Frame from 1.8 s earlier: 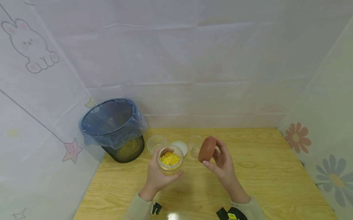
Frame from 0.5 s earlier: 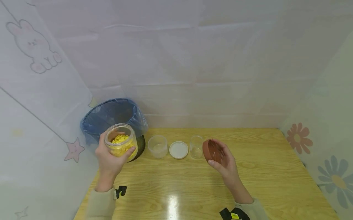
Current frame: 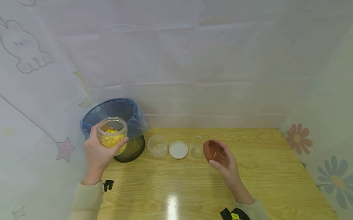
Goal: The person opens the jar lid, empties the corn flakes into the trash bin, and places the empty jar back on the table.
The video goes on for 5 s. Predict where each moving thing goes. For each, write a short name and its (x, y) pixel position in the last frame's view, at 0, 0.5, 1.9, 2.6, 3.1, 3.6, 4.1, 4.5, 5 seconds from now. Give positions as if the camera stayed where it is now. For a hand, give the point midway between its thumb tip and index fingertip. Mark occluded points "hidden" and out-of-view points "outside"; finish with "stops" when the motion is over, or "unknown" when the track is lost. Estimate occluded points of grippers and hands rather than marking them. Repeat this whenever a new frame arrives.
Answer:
clear plastic jar: (113, 136) (106, 131) (89, 122) stops
left hand: (118, 131) (112, 127) (92, 120) stops

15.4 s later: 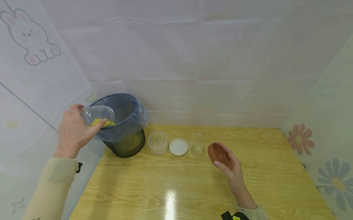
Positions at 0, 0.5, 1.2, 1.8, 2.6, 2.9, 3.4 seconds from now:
clear plastic jar: (98, 116) (98, 116) (99, 116) (100, 114) (102, 113) (104, 113) (100, 109)
left hand: (95, 115) (95, 114) (93, 112) (99, 108) (106, 107) (108, 107) (102, 102)

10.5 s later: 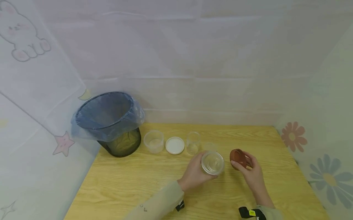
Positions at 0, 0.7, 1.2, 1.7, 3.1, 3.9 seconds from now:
clear plastic jar: (212, 164) (225, 152) (226, 153) (226, 153) (224, 145) (224, 145)
brown jar lid: (239, 159) (243, 163) (242, 163) (241, 163) (241, 151) (241, 150)
left hand: (220, 165) (229, 153) (229, 154) (228, 153) (223, 146) (211, 144)
right hand: (244, 157) (249, 161) (247, 162) (247, 162) (245, 150) (246, 140)

